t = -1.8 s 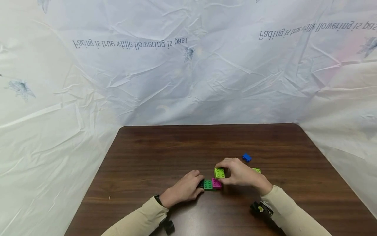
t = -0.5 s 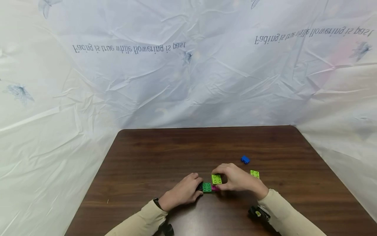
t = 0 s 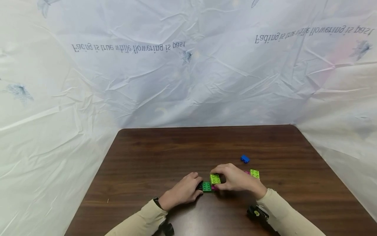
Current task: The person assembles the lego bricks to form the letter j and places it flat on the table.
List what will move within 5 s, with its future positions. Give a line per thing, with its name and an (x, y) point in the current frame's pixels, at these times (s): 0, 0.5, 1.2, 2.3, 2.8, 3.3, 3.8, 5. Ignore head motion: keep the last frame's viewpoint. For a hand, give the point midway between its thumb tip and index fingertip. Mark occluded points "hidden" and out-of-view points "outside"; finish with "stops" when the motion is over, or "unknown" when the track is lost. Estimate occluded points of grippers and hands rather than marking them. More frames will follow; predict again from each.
right hand: (213, 182) (212, 183) (215, 184) (213, 185) (214, 186) (213, 181) (220, 169) (237, 166)

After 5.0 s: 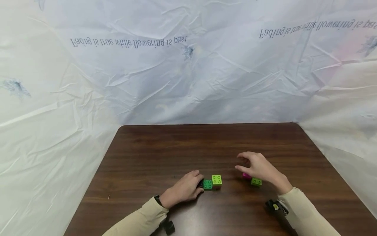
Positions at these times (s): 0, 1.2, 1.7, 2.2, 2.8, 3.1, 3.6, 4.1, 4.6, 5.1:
magenta square brick: (247, 175) (247, 175) (247, 175) (247, 173) (247, 172) (247, 172) (246, 171) (243, 169) (238, 166) (232, 164)
right hand: (238, 164) (243, 170) (243, 173) (245, 175) (245, 175) (245, 175) (244, 173) (241, 171) (237, 168) (230, 166)

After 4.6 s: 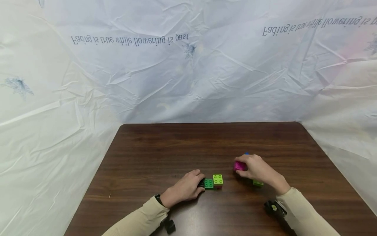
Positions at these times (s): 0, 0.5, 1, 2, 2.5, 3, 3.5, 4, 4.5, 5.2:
magenta square brick: (240, 167) (234, 164) (229, 164) (222, 169) (221, 172) (220, 174) (220, 176) stops
right hand: (238, 168) (232, 166) (227, 166) (220, 171) (218, 176) (218, 178) (217, 179) stops

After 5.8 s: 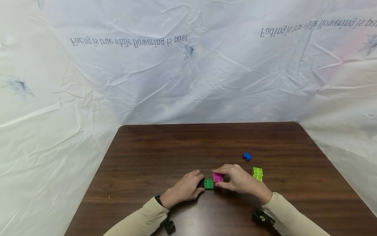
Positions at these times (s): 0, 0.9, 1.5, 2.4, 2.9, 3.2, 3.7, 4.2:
right hand: (215, 180) (218, 174) (227, 163) (238, 157) (241, 159) (245, 160) (250, 161) (251, 164)

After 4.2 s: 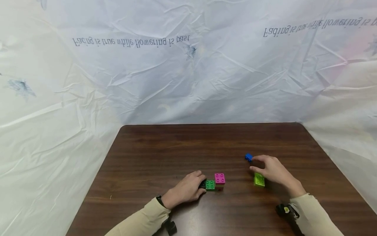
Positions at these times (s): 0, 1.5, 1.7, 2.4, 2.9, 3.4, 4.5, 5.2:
lime green square brick: (259, 174) (259, 170) (259, 171) (257, 170) (256, 170) (252, 167) (242, 159) (234, 158)
right hand: (253, 165) (257, 172) (257, 172) (257, 173) (256, 172) (253, 169) (242, 162) (233, 160)

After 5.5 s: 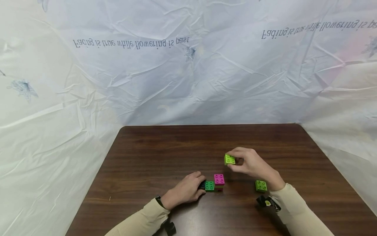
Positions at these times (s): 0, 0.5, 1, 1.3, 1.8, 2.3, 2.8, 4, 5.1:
lime green square brick: (230, 159) (224, 163) (220, 167) (219, 170) (217, 172) (216, 174) (218, 175) stops
right hand: (229, 162) (224, 165) (219, 171) (217, 174) (215, 176) (214, 178) (216, 179) stops

